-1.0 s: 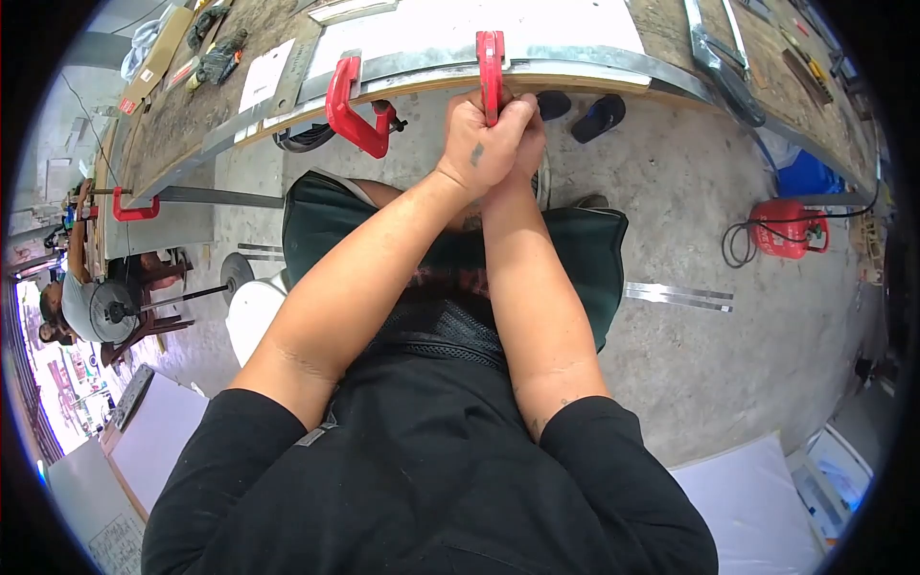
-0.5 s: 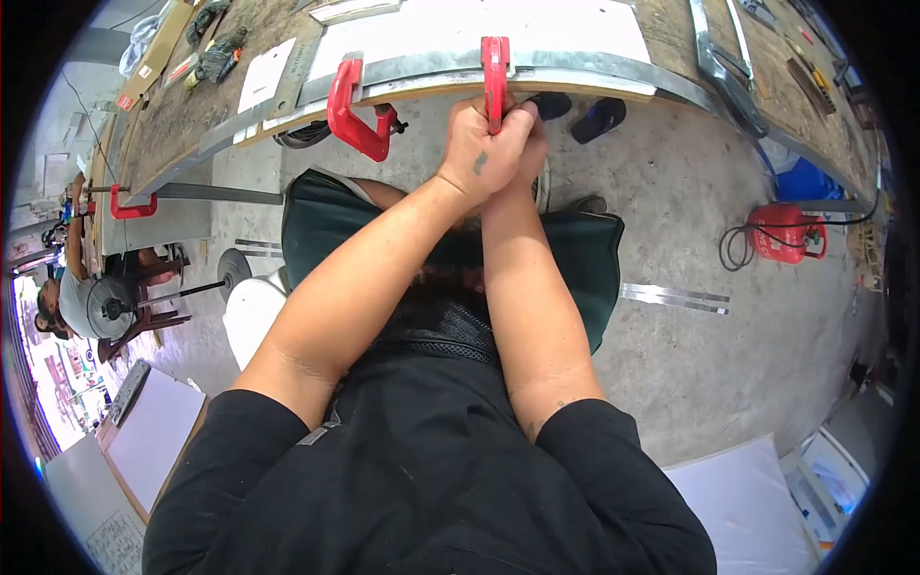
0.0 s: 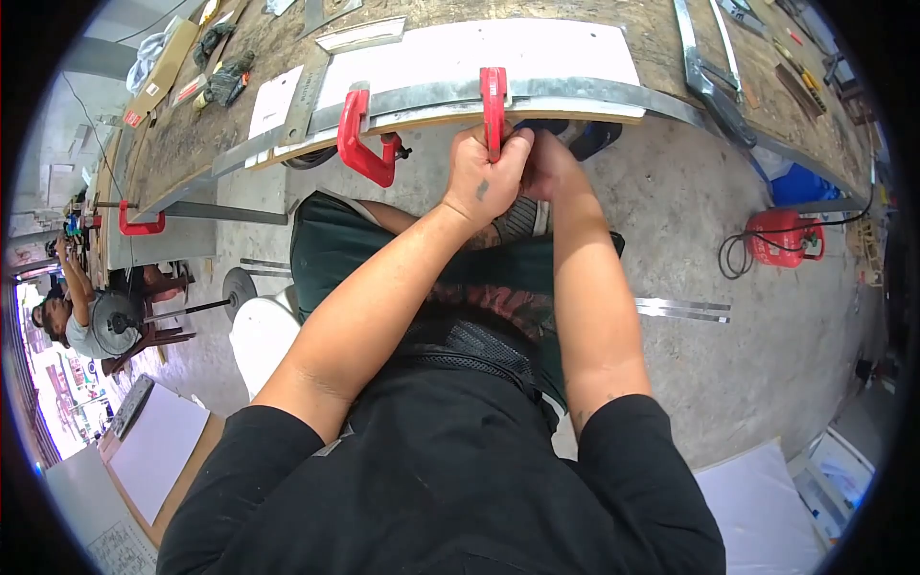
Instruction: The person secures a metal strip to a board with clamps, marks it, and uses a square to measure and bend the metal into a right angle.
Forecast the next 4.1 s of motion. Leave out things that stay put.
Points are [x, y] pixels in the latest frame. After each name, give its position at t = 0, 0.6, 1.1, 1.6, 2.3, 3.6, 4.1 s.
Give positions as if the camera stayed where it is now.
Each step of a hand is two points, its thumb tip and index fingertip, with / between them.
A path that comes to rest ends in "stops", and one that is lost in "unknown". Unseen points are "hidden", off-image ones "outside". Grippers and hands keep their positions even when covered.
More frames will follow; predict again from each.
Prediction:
red C-clamp: [493, 114] [493, 123] [496, 129] [489, 122] [491, 103] [516, 120] [516, 120]
left hand: [525, 133]/[517, 158] [527, 135]/[509, 163] [526, 135]/[514, 159] [524, 138]/[508, 162] [524, 134]/[523, 149] [353, 264]/[352, 256] [412, 286]/[406, 262]
right hand: [510, 132]/[498, 136] [495, 139]/[498, 146] [490, 137]/[507, 143] [534, 133]/[527, 157] [592, 230]/[586, 231] [574, 242]/[576, 236] [622, 233]/[627, 228]

